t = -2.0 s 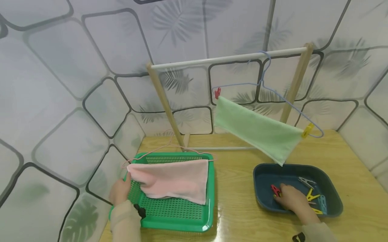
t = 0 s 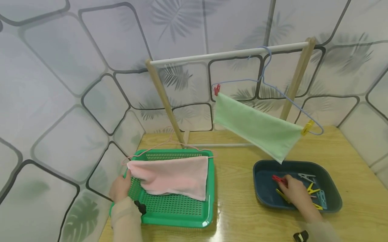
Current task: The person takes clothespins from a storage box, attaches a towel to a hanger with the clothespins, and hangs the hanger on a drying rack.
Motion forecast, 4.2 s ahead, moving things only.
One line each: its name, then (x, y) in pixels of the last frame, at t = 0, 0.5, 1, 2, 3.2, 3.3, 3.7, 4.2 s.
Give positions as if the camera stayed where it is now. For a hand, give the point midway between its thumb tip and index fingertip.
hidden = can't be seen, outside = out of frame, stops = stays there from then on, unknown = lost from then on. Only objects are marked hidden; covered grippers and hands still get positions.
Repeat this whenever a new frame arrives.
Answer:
pink wire hanger: (166, 144) (166, 144) (166, 144) (166, 144) (169, 144) (168, 144) (166, 143) (159, 140)
red clothespin: (279, 179) (286, 181) (291, 182) stops
left hand: (127, 174) (127, 174) (127, 173) (125, 167) (163, 144) (162, 144) (160, 144) (150, 143)
right hand: (281, 182) (286, 185) stops

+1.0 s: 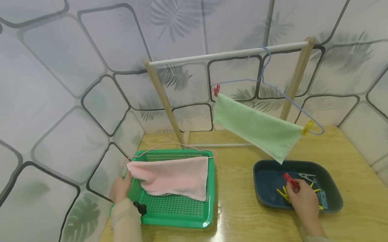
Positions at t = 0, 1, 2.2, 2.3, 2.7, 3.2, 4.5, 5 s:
pink towel: (173, 177) (173, 177) (173, 177) (173, 177) (174, 178) (173, 176) (180, 149) (209, 147)
pink wire hanger: (166, 144) (166, 144) (169, 144) (168, 144) (166, 143) (159, 141) (158, 114) (188, 108)
red clothespin: (291, 182) (290, 182) (290, 183) (290, 183) (290, 184) (290, 183) (292, 181) (302, 174)
left hand: (127, 174) (126, 167) (163, 144) (162, 145) (160, 145) (150, 144) (150, 119) (178, 113)
right hand: (290, 183) (288, 184) (288, 184) (288, 184) (288, 184) (288, 184) (290, 181) (301, 173)

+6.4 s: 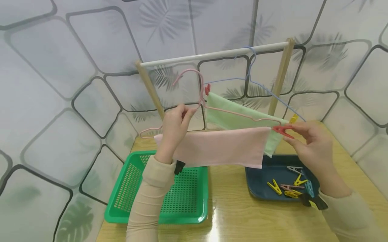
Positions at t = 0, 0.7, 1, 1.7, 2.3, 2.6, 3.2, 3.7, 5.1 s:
pink towel: (217, 148) (217, 149) (218, 149) (218, 148) (219, 150) (218, 147) (219, 148) (221, 151) (227, 158)
pink wire hanger: (203, 108) (204, 110) (206, 111) (207, 114) (205, 114) (206, 113) (210, 114) (207, 112) (213, 119)
left hand: (193, 113) (193, 114) (194, 116) (195, 119) (194, 119) (195, 119) (198, 120) (197, 118) (203, 124)
right hand: (286, 133) (281, 130) (282, 131) (280, 132) (282, 131) (280, 130) (279, 130) (280, 129) (262, 131)

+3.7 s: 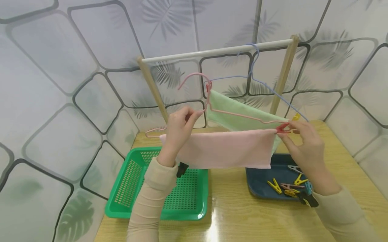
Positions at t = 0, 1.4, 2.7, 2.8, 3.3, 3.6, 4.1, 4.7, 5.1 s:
pink towel: (222, 149) (228, 156) (232, 154) (232, 154) (231, 155) (232, 154) (225, 155) (199, 158) (176, 165)
pink wire hanger: (209, 110) (215, 117) (223, 115) (223, 115) (223, 115) (220, 116) (215, 115) (184, 121) (156, 131)
red clothespin: (283, 128) hidden hidden hidden hidden hidden hidden (257, 139) (229, 145)
left hand: (198, 116) (204, 122) (175, 138) (175, 138) (173, 138) (182, 132) (196, 123) (167, 129) (139, 139)
right hand: (282, 128) (264, 130) (275, 127) (275, 127) (276, 126) (274, 126) (268, 127) (274, 132) (275, 146)

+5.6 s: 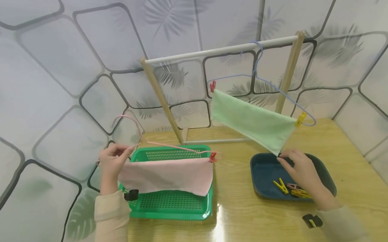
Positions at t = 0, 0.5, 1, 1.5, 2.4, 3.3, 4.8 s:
pink towel: (167, 175) (173, 174) (174, 163) (176, 164) stops
pink wire hanger: (144, 143) (157, 140) (157, 132) (156, 132) (159, 140) stops
red clothespin: (213, 157) (213, 159) (208, 136) (207, 135) (203, 135) stops
left hand: (130, 150) (144, 145) (147, 138) (147, 140) (150, 147) (132, 161) (131, 162)
right hand: (279, 160) (274, 171) (279, 176) (280, 179) (279, 179) (281, 179) (280, 183)

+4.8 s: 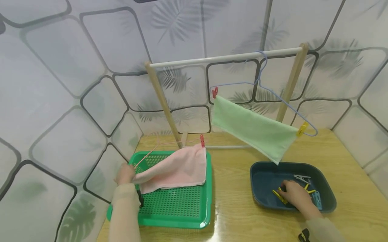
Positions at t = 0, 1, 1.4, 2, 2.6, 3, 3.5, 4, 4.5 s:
pink towel: (176, 169) (176, 170) (176, 170) (176, 170) (175, 170) (175, 171) (173, 172) (171, 173) (166, 172)
pink wire hanger: (158, 145) (158, 145) (159, 146) (158, 145) (158, 146) (158, 146) (154, 147) (149, 141) (144, 138)
yellow clothespin: (280, 196) (278, 192) (277, 188) (280, 183) stops
left hand: (129, 165) (128, 165) (128, 165) (129, 166) (130, 161) (140, 162) (137, 165) (131, 166) (124, 162)
right hand: (279, 192) (278, 195) (278, 190) (279, 181) stops

